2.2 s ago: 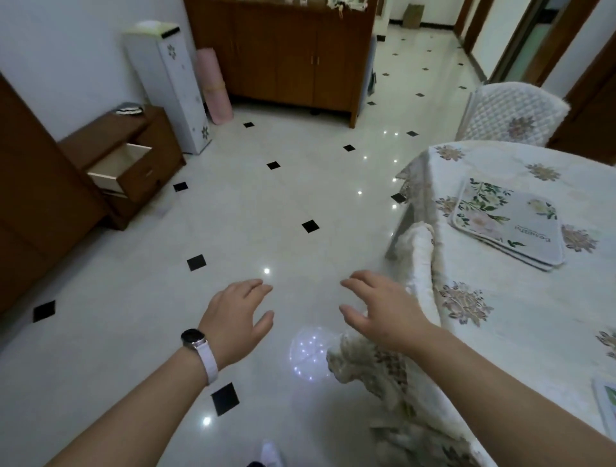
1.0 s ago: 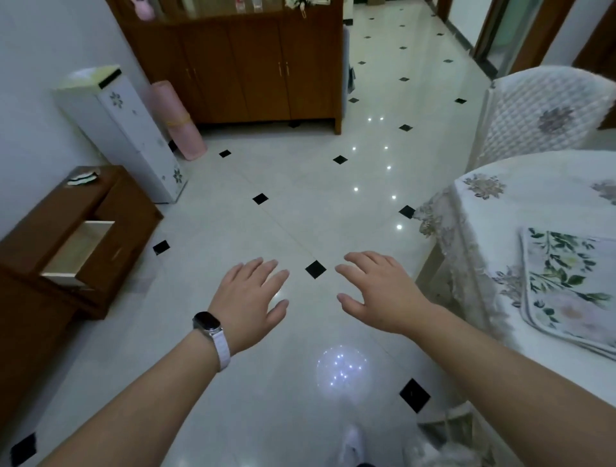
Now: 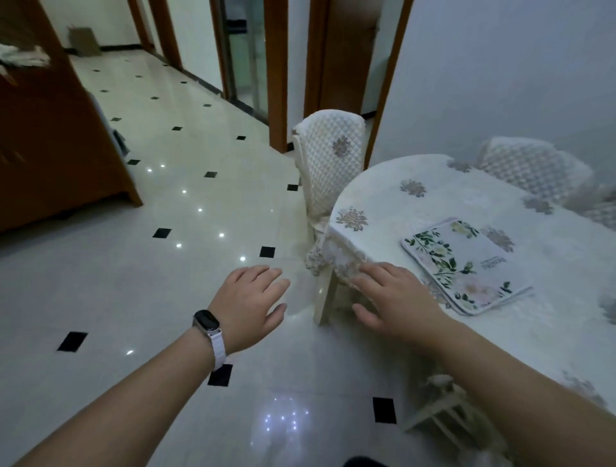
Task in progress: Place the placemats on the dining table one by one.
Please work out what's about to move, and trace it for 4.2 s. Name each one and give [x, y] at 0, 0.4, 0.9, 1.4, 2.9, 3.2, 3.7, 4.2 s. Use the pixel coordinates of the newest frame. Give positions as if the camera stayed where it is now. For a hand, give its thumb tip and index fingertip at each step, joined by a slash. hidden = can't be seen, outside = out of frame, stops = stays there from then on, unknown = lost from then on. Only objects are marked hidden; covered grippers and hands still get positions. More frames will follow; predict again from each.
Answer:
white floral placemat with "Beautiful" text: [466, 263] [466, 263] [466, 263] [466, 263] [460, 262] [464, 266] [449, 247] [381, 211]
left hand: [280, 305]/[280, 286] [319, 278]/[321, 263] [377, 224]/[379, 216] [416, 210]/[417, 208] [440, 228]/[437, 227] [440, 232]/[441, 232] [420, 217]/[421, 216] [354, 187]/[355, 187]
right hand: [357, 309]/[355, 284] [380, 287]/[382, 266] [427, 243]/[429, 232] [455, 235]/[459, 230] [503, 279]/[511, 294] [508, 287]/[509, 291] [492, 257]/[492, 255] [417, 215]/[417, 214]

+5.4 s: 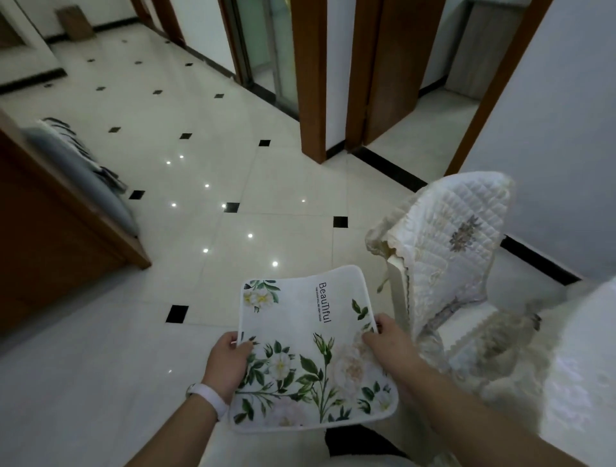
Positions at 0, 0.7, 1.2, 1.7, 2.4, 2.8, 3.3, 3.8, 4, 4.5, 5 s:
white floral placemat with "Beautiful" text: [310, 349] [279, 215] [288, 147] [345, 132] [445, 111] [502, 115] [575, 126] outside outside outside outside
left hand: [250, 344]/[253, 340] [233, 215]/[235, 212] [257, 137]/[259, 135] [321, 114]/[323, 113] [426, 90]/[428, 90] [492, 90]/[495, 89] [575, 97]/[577, 99] outside outside outside outside
right hand: [365, 331]/[363, 324] [325, 207]/[323, 205] [325, 148]/[325, 147] [378, 142]/[379, 142] [476, 123]/[477, 122] [528, 126]/[528, 124] [601, 130]/[605, 133] outside outside outside outside

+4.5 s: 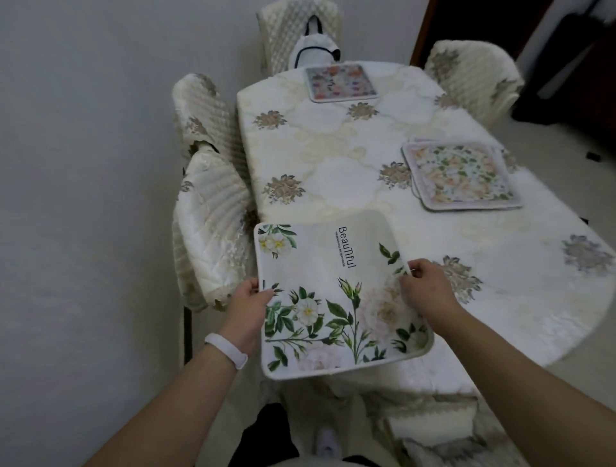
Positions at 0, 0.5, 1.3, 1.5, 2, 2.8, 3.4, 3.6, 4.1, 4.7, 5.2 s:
white floral placemat with "Beautiful" text: [338, 294] [320, 227] [331, 222] stops
left hand: [272, 293]/[274, 286] [266, 218]/[267, 211] [284, 226]/[285, 223] [285, 220]/[274, 211] [319, 221]/[322, 209] [311, 194]/[299, 179] [320, 241]/[310, 222] [333, 270]/[322, 244] [334, 237]/[331, 207] [297, 207]/[283, 190] [300, 225]/[294, 215]
right hand: [403, 275]/[400, 271] [377, 211]/[377, 207] [380, 204]/[379, 201] [384, 205]/[390, 198] [323, 219]/[328, 206] [346, 182]/[356, 169] [349, 224]/[360, 208] [325, 242]/[331, 229] [325, 224]/[334, 204] [359, 226]/[377, 212] [370, 252]/[377, 247]

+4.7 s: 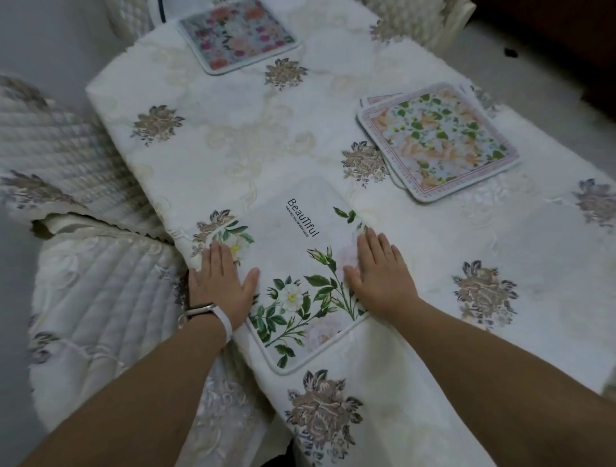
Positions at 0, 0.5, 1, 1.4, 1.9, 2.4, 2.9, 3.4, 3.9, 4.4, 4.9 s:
pink-bordered placemat with peach flowers and green leaves: [438, 140] [438, 140] [438, 140] [438, 140] [440, 138] [434, 137] [435, 149] [403, 171] [202, 221] outside outside
left hand: [254, 268]/[222, 244] [275, 313]/[255, 282] [376, 252]/[358, 229] [407, 195]/[399, 190] [412, 166]/[393, 162] [406, 155]/[397, 159] [400, 166]/[392, 156] [356, 197]/[350, 185] [87, 295]/[91, 268] outside outside
right hand: [350, 265]/[364, 234] [382, 308]/[385, 290] [456, 253]/[460, 237] [496, 200]/[498, 187] [500, 153]/[507, 146] [499, 142]/[514, 134] [504, 157]/[499, 158] [488, 173]/[487, 170] [330, 232]/[331, 228] [47, 382]/[48, 375] [49, 280]/[52, 276]

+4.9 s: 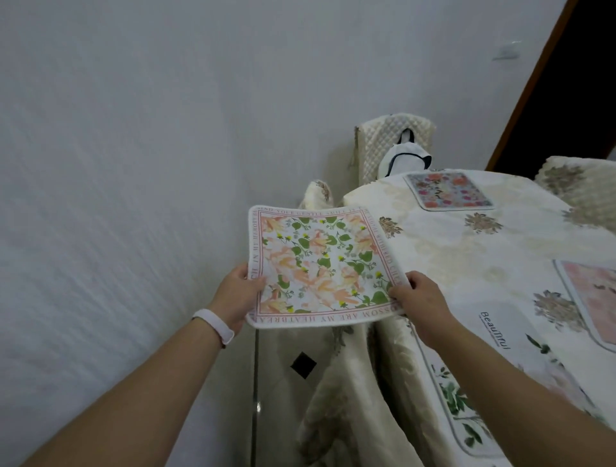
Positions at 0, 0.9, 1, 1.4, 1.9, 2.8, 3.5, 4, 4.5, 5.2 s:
pink-bordered placemat with peach flowers and green leaves: [322, 266] [397, 209] [406, 216] [400, 218] [400, 209] [411, 234] [412, 239] stops
left hand: [265, 278]/[270, 270] [352, 205]/[359, 200] [360, 209]/[365, 205] [366, 204]/[371, 202] [374, 193]/[379, 195] [391, 209]/[394, 212] [392, 215]/[399, 214] [403, 228]/[417, 227] [444, 232]/[459, 231] [411, 222]/[423, 215]
right hand: [391, 289]/[392, 288] [437, 246]/[437, 243] [442, 250]/[443, 249] [425, 248]/[425, 247] [401, 239]/[403, 240] [401, 264]/[404, 267] [408, 264]/[419, 271] [404, 243]/[425, 246] [432, 232]/[455, 233] [434, 252]/[459, 260]

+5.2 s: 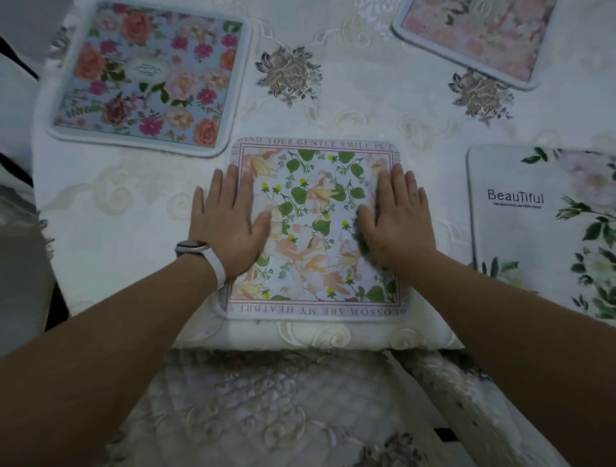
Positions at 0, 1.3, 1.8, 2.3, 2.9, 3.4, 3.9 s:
left hand: [266, 210]/[245, 171] [298, 206]/[287, 169] [271, 303]/[244, 258] [275, 330]/[280, 291] [546, 340]/[531, 290] outside outside
right hand: [365, 205]/[388, 171] [345, 213]/[363, 175] [349, 321]/[376, 271] [405, 337]/[402, 306] outside outside outside

